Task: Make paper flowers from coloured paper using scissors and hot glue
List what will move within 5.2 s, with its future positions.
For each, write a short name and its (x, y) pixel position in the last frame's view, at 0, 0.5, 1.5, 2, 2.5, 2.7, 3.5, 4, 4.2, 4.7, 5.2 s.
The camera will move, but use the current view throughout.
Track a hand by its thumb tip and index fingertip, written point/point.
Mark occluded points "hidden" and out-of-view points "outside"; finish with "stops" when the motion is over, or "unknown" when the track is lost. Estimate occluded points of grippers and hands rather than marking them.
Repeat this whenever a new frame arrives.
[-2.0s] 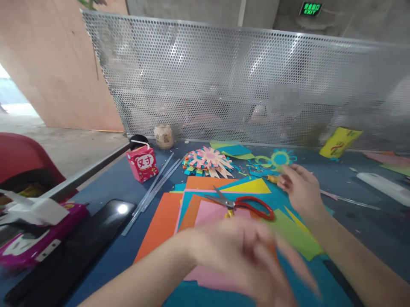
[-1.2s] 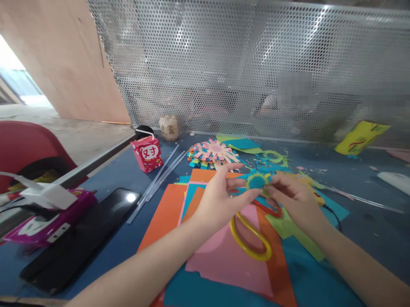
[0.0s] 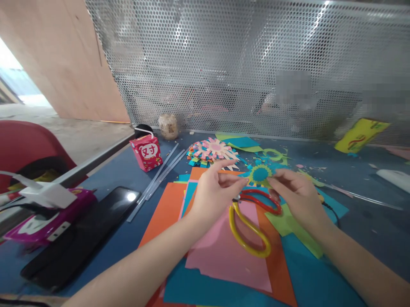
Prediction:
blue and green paper flower: (260, 174) (257, 174) (284, 155) (278, 157) (266, 163) (267, 164) (281, 154) (285, 153) (282, 155) (285, 154) (278, 159)
left hand: (247, 179)/(237, 161) (235, 157)/(231, 140) (254, 180)/(252, 192) outside/(302, 306) outside outside (270, 189)/(269, 182) (260, 187)/(274, 175) (257, 191)/(271, 171) (271, 189)/(268, 178) (257, 166)/(254, 163)
right hand: (267, 178)/(271, 182) (265, 177)/(268, 182) (287, 160)/(291, 164) (282, 161)/(283, 166) (272, 166)/(271, 170) (272, 166)/(271, 169) (285, 157)/(281, 157) (290, 156)/(291, 160) (287, 157)/(287, 161) (289, 156)/(289, 161) (282, 161)/(283, 164)

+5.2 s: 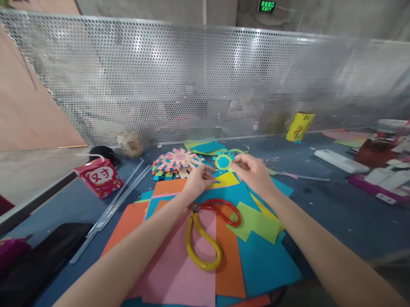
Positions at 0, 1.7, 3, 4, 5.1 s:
blue and green paper flower: (224, 162) (203, 207) stops
yellow hot glue gun: hidden (255, 170) (219, 168) (218, 168) (222, 165)
small blue paper strip: (212, 175) (187, 184) (187, 186) (189, 185) (188, 182)
left hand: (215, 171)/(215, 168) (184, 188)/(183, 179) (183, 184)/(179, 181) stops
right hand: (228, 163)/(231, 166) (252, 165)/(257, 167) (228, 176)/(235, 173) (229, 174)/(235, 173) (230, 173)/(239, 167)

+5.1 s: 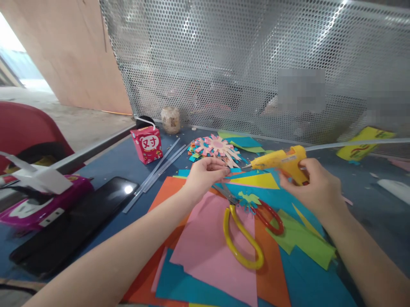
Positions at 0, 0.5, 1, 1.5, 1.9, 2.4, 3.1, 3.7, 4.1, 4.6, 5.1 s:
blue and green paper flower: (249, 200) (249, 200) (249, 200) (248, 198) (255, 199) (269, 168) (273, 173) (266, 174) (267, 174) (266, 172) (267, 205)
yellow hot glue gun: (286, 163) (303, 173) (308, 181) (316, 194) stops
small blue paper strip: (235, 171) (236, 172) (236, 174) (234, 175) (234, 173) (239, 173) (247, 173) (249, 178) (250, 179) (249, 177) (246, 195)
left hand: (229, 170)/(225, 166) (231, 171)/(229, 169) (229, 166)/(230, 167) (228, 168)/(228, 168) (231, 172)/(226, 167) (229, 164)/(225, 159) (247, 174)/(242, 167) (250, 180)/(242, 173) (251, 179)/(242, 173) (249, 177)/(239, 172) (247, 174)/(252, 181)
right hand: (283, 173)/(296, 169) (294, 172)/(298, 170) unknown

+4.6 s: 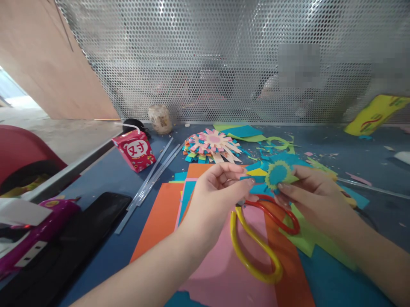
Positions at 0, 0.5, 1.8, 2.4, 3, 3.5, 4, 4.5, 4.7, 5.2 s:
blue and green paper flower: (277, 175) (287, 228) (287, 229) (277, 177) (276, 179) (276, 179) (275, 179) (293, 227) (296, 230) (285, 232)
small blue paper strip: (254, 179) (253, 203) (254, 210) (253, 179) (249, 180) (249, 182) (249, 185) (267, 204) (262, 207) (257, 204)
left hand: (255, 179)/(241, 174) (251, 177)/(258, 182) (257, 194)/(260, 179) (255, 188)/(251, 166) (257, 183)/(250, 168) (259, 186)/(250, 171) (261, 186)/(252, 171) (260, 190)/(263, 181) (264, 210)/(274, 183) (274, 219)/(272, 186)
right hand: (275, 184)/(288, 187) (306, 231)/(297, 221) (304, 229)/(308, 215) (274, 189)/(287, 193) stops

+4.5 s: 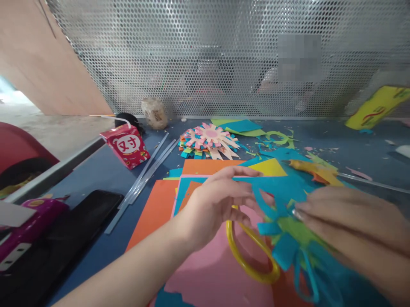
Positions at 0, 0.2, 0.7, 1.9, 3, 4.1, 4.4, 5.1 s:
blue and green paper flower: (293, 234) (296, 237) (284, 235) (278, 235) (264, 179) (241, 172) (250, 182) (251, 180)
small blue paper strip: (264, 203) (258, 207) (253, 203) (247, 203) hidden hidden hidden hidden
left hand: (256, 188)/(260, 177) (260, 211)/(272, 179) (272, 220)/(270, 183) (266, 221)/(270, 186) (249, 185)/(265, 195) (234, 176)/(218, 164) (241, 184)/(225, 171) (242, 186)/(226, 171)

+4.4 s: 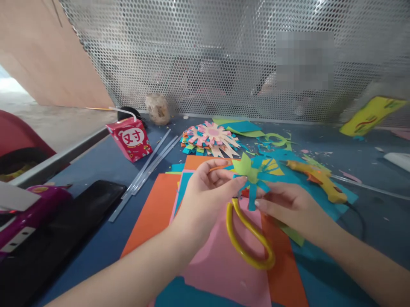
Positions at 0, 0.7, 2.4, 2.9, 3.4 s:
blue and green paper flower: (252, 176) (253, 175) (226, 158) (223, 159) (222, 158)
yellow hot glue gun: (318, 178) (318, 178) (318, 136) (297, 155) (297, 157)
left hand: (244, 177)/(229, 165) (245, 179)/(230, 165) (222, 163)/(206, 159) stops
right hand: (251, 202)/(251, 202) (253, 198)/(257, 199) (293, 157)/(318, 153) (284, 170)/(308, 177) (285, 172)/(308, 177)

